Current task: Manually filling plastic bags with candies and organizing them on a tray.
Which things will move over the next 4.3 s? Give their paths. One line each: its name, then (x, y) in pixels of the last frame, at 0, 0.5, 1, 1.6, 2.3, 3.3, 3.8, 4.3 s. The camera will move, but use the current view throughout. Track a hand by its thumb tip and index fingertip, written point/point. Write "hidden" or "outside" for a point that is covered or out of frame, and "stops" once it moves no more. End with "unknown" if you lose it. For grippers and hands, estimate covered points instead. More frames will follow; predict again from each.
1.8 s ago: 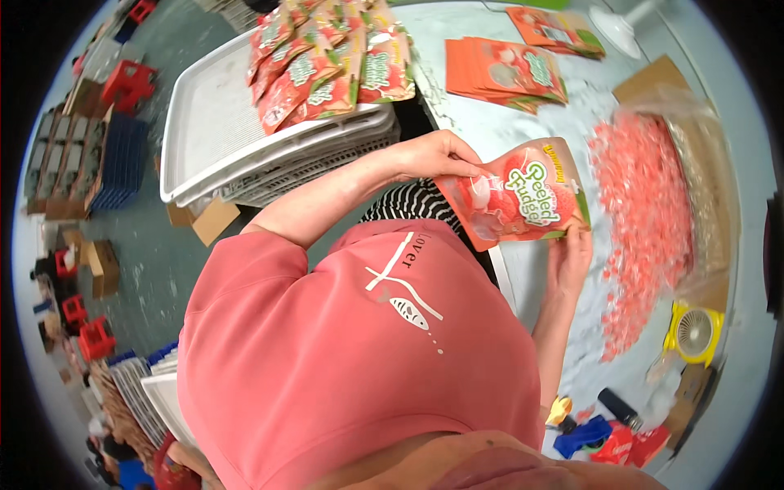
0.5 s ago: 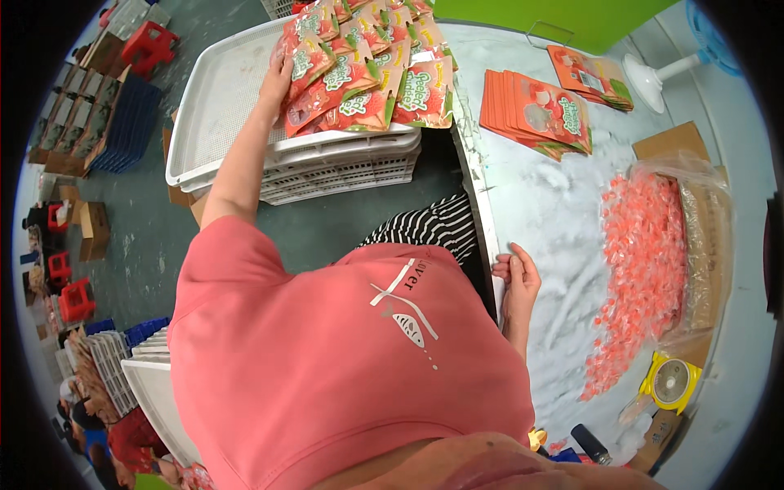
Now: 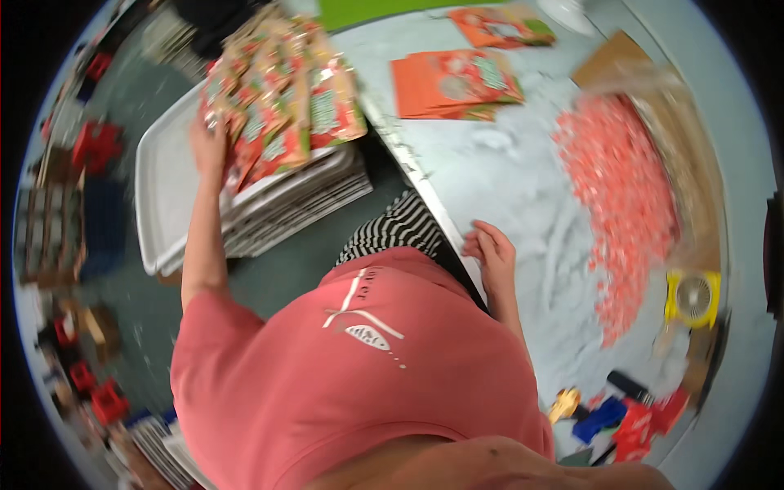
orange Peeled Fudge pouch: (472, 77) (462, 78) (461, 92) (484, 192) (482, 231) (499, 222) (521, 232) (530, 261)
left hand: (221, 115)/(208, 100) (494, 111)/(505, 85) (468, 117)/(485, 105) (472, 214)/(499, 208) (505, 248)/(490, 244) (513, 260)/(504, 253) (515, 275)/(512, 273) (515, 308)/(527, 303)
right hand: (481, 233)/(474, 223) (478, 237)/(470, 225) (481, 240)/(472, 227) (517, 234)/(502, 227) (500, 259)/(498, 263) (519, 259)/(509, 249) (522, 262)/(519, 254) (520, 255)/(512, 249)

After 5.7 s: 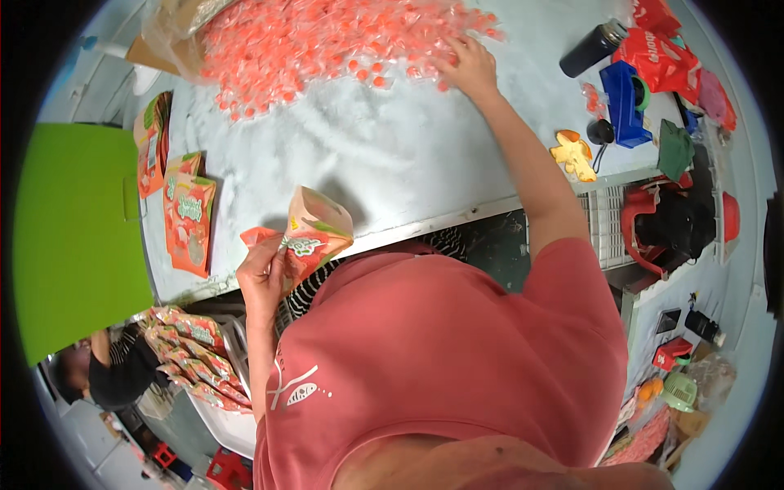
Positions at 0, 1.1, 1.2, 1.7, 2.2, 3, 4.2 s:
orange Peeled Fudge pouch: (301, 243) (258, 290) (261, 289) (262, 299) (262, 302) (271, 310) (275, 305)
stack of flat orange pouches: (189, 218) (189, 218) (189, 218) (191, 224) (188, 234) stops
left hand: (283, 249)/(284, 238) (247, 303)/(242, 297) (250, 304)/(245, 297) (253, 313)/(244, 306) (254, 317)/(247, 310) (262, 323)/(256, 316) (266, 319)/(260, 310)
right hand: (433, 61)/(448, 39) (302, 182)/(284, 163) (297, 177)/(280, 158) (237, 189)/(226, 184) (243, 214)/(229, 203) (273, 203)/(256, 181) (282, 138)/(272, 127)

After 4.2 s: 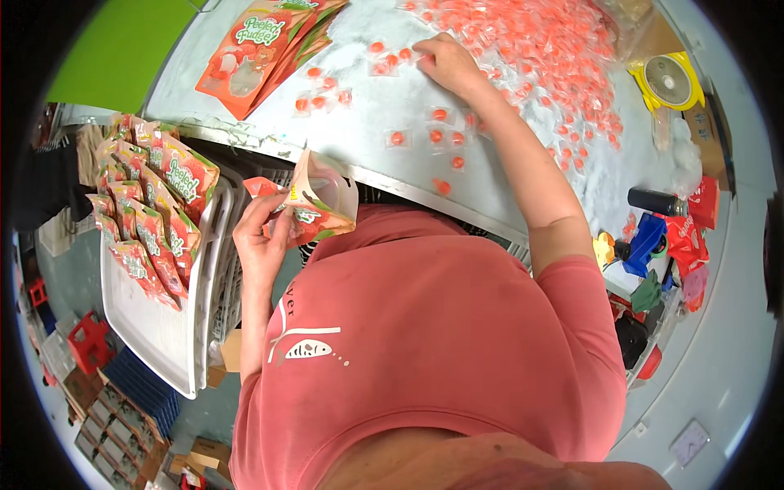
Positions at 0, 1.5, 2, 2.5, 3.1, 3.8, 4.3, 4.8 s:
orange Peeled Fudge pouch: (309, 202) (316, 217) (315, 219) (321, 217) (329, 214) (322, 217) (322, 216) (310, 212)
wrapped red candy: hidden (420, 127) (420, 127) (420, 127) (420, 127) (419, 126) (439, 112) (572, 164)
left hand: (285, 211)/(286, 197) (293, 220)/(293, 206) (292, 221)/(292, 208) (298, 220)/(298, 206) (305, 215)/(307, 202) (299, 221)/(300, 206) (300, 219)/(301, 204) (289, 209)/(291, 200)
right hand: (426, 61)/(421, 44) (445, 143)/(455, 121) (426, 146)/(434, 121) (469, 166)/(472, 158) (498, 174)/(498, 161) (434, 127)/(426, 113) (453, 121)/(450, 118) (574, 174)/(569, 171)

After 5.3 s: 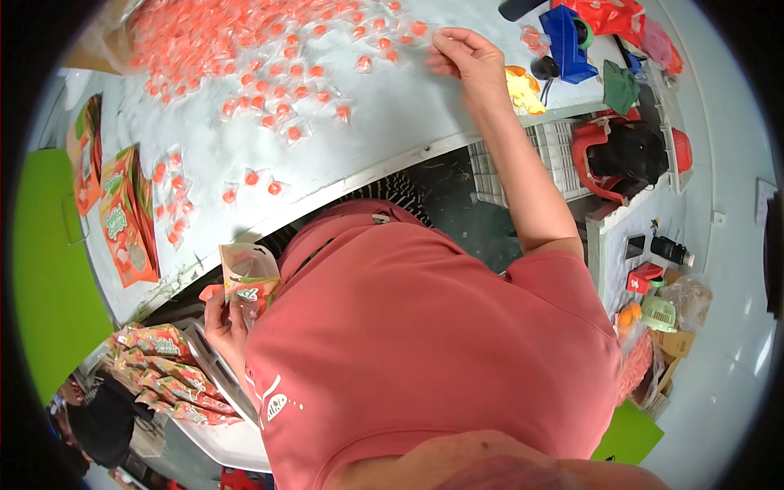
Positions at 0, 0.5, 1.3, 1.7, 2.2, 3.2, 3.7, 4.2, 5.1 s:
orange Peeled Fudge pouch: (249, 284) (252, 285) (251, 288) (251, 291) (256, 295) (257, 293) (256, 297) (259, 299) (253, 289)
wrapped red candy: (419, 29) (337, 58) (271, 85) (245, 109) (231, 156) (209, 178) stops
left hand: (231, 297)/(227, 289) (234, 299)/(230, 292) (237, 306)/(229, 296) (238, 308)/(232, 298) (245, 310)/(237, 302) (246, 308)/(238, 302) (247, 312)/(238, 305) (247, 313)/(240, 307) (241, 310)/(236, 300)
right hand: (441, 43)/(437, 39) (379, 51)/(364, 39) (290, 72)/(285, 59) (253, 92)/(251, 79) (242, 144)/(235, 135) (289, 177)/(276, 156) (268, 184)/(247, 151) (242, 196)/(219, 163) (254, 124)/(238, 109)

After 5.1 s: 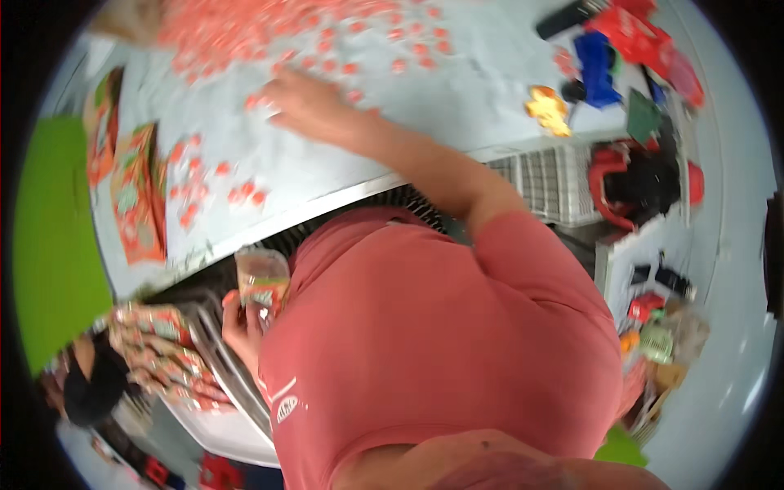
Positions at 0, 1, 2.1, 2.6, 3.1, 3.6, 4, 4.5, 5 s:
orange Peeled Fudge pouch: (261, 285) (272, 289) (274, 288) (276, 291) (276, 290) (275, 289) (259, 296) (221, 267) (219, 247)
handful of wrapped red candies: hidden (286, 135) (286, 135) (286, 135) (282, 136) (249, 182) (232, 178) (206, 190) (206, 196)
left hand: (248, 306)/(243, 295) (256, 301)/(251, 297) (259, 301)/(253, 296) (261, 305)/(256, 300) (261, 303)/(255, 298) (263, 304)/(255, 299) (249, 313)/(241, 307) (213, 288)/(200, 280) (209, 262)/(199, 254)
right hand: (273, 119)/(257, 103) (287, 107)/(279, 103) (311, 120)/(298, 109) (307, 111)/(289, 114) (293, 119)/(274, 110) (251, 214)/(222, 171) (234, 199)/(223, 190) (206, 199)/(202, 197) (188, 217)/(187, 207)

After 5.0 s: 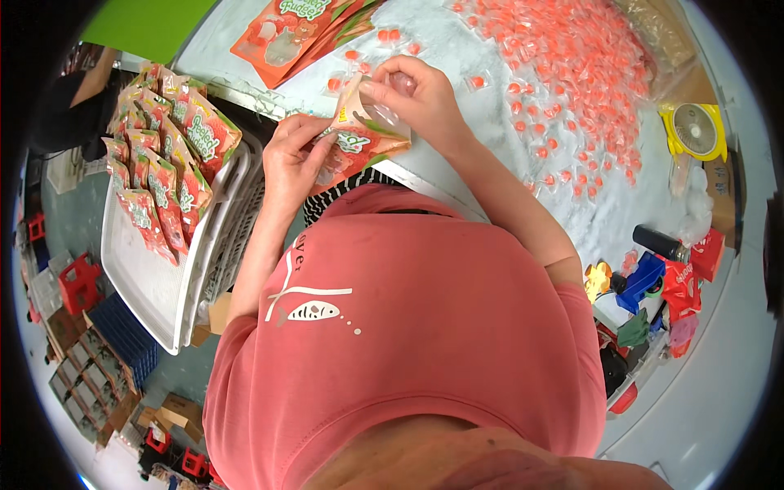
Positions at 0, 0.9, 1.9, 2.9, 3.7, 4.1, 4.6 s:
orange Peeled Fudge pouch: (354, 137) (312, 150) (349, 106) (335, 115) (371, 119) (380, 141) (393, 148)
handful of wrapped red candies: (394, 96) (316, 135) hidden hidden hidden hidden hidden
handful of wrapped red candies: (371, 54) (368, 63) (387, 45) (348, 91) hidden hidden hidden
left hand: (330, 137)/(332, 121) (284, 162)/(283, 150) (321, 108)/(322, 92) (299, 120)/(298, 107) (340, 115)/(342, 98) (357, 111)/(369, 106) (355, 141)/(370, 130)
right hand: (371, 91)/(375, 83) (343, 94)/(340, 46) (405, 9)/(385, 10) (385, 48)/(389, 39) (394, 112)/(387, 88) (404, 151)/(397, 128) (403, 196)/(418, 171)

